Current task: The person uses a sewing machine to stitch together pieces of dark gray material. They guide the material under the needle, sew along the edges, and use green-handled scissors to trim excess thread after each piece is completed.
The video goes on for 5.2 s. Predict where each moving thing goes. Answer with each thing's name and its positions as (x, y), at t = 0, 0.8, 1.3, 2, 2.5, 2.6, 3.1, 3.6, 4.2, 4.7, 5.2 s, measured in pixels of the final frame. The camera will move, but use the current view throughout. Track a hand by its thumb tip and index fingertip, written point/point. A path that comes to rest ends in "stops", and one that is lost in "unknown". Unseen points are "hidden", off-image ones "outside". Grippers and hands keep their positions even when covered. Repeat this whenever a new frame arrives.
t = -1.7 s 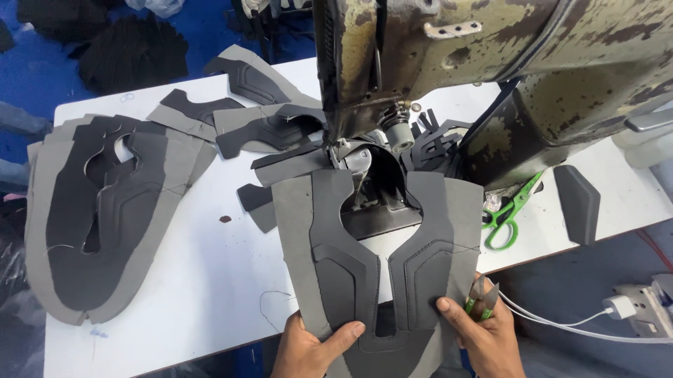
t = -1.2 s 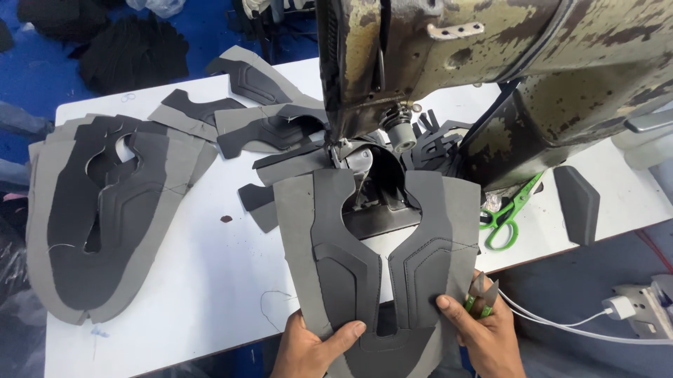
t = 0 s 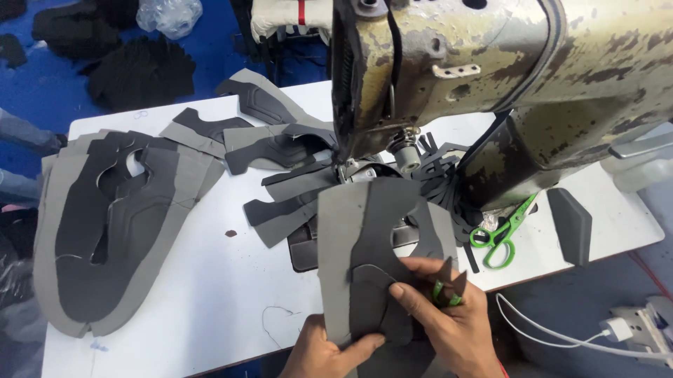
gray and black shoe upper: (384, 283) (378, 282) (326, 244) (303, 208) (309, 216) (308, 216) (308, 213) (312, 203) (356, 213) stops
small green thread snips: (448, 286) (441, 297) (387, 249) (352, 223) (366, 209) (370, 205) (380, 202) (375, 189) (458, 225) (461, 244) (451, 251)
left hand: (375, 347)/(371, 323) (375, 272)/(374, 258) (344, 217)/(342, 211) (321, 183)/(324, 179) (322, 186)/(331, 184) (325, 184)/(334, 181) (327, 188)/(322, 163) (322, 168)/(325, 154) (324, 176)/(308, 161) (338, 200)/(335, 193) (336, 210)/(309, 189)
right hand: (397, 292)/(399, 268) (400, 295)/(410, 280) (351, 256)/(368, 270) (320, 218)/(323, 227) (337, 207)/(349, 222) (341, 208)/(352, 221) (346, 204)/(359, 187) (344, 181)/(353, 176) (442, 223)/(449, 238) (415, 248)/(431, 215) (406, 259)/(424, 214)

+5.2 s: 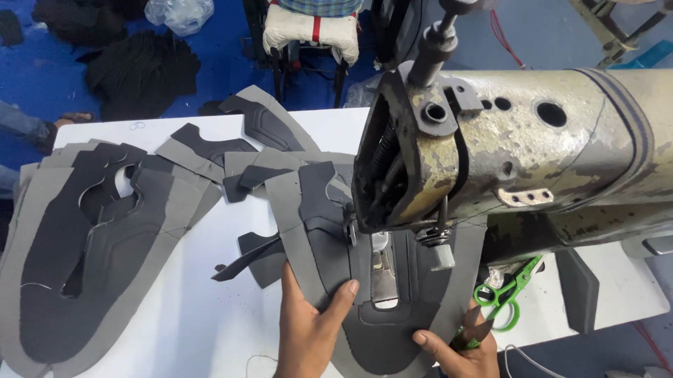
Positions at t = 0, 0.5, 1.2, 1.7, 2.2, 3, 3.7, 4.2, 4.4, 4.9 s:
gray and black shoe upper: (373, 281) (372, 274) (365, 256) (355, 241) (349, 241) (349, 241) (343, 246) (337, 244) (337, 244) (342, 247)
gray and black shoe upper: (261, 252) (261, 252) (261, 252) (261, 252) (252, 207) (252, 178) (246, 195) (237, 192) (242, 186) (240, 147)
small green thread snips: (471, 333) (471, 329) (469, 289) (445, 323) (408, 345) (373, 331) (259, 270) (248, 265) (247, 273) (329, 283)
left hand: (352, 283)/(321, 248) (355, 291)/(314, 242) (346, 252)/(318, 216) (342, 240)/(317, 204) (287, 231)/(252, 200) (261, 221)/(221, 190) (238, 269)/(230, 227) (239, 273)/(217, 229) (238, 271)/(215, 228) (191, 211)/(196, 180)
right hand: (419, 334)/(443, 282) (424, 326)/(449, 284) (422, 286)/(443, 244) (423, 318)/(412, 314) (410, 324)/(387, 324) (374, 329)/(373, 331) (272, 281)/(271, 290) (261, 269)/(255, 291) (259, 280)/(258, 293) (300, 365)/(300, 368)

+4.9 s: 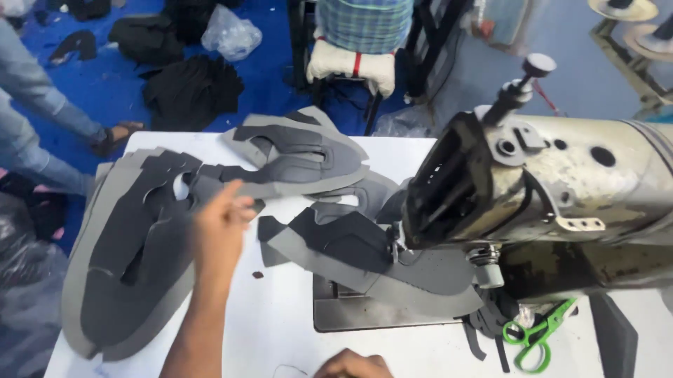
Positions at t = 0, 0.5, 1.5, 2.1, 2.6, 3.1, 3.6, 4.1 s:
gray and black shoe upper: (294, 160) (309, 151) stops
small green thread snips: (369, 291) (438, 307) (438, 294) (433, 291) (431, 292) (471, 314) (480, 309) (485, 301)
left hand: (247, 213)/(253, 185) (369, 247)/(360, 230) (372, 253)/(367, 228) (375, 245)/(366, 223) (387, 248)/(389, 225) (386, 283)/(372, 246) (391, 318)/(376, 271) (393, 306)/(378, 261)
right hand: (332, 369)/(332, 373) (411, 303)/(416, 274) (405, 285)/(413, 261) (403, 284)/(411, 263) (402, 285)/(409, 262) (442, 312)/(445, 295) (445, 310)/(452, 279) (450, 293)/(453, 271)

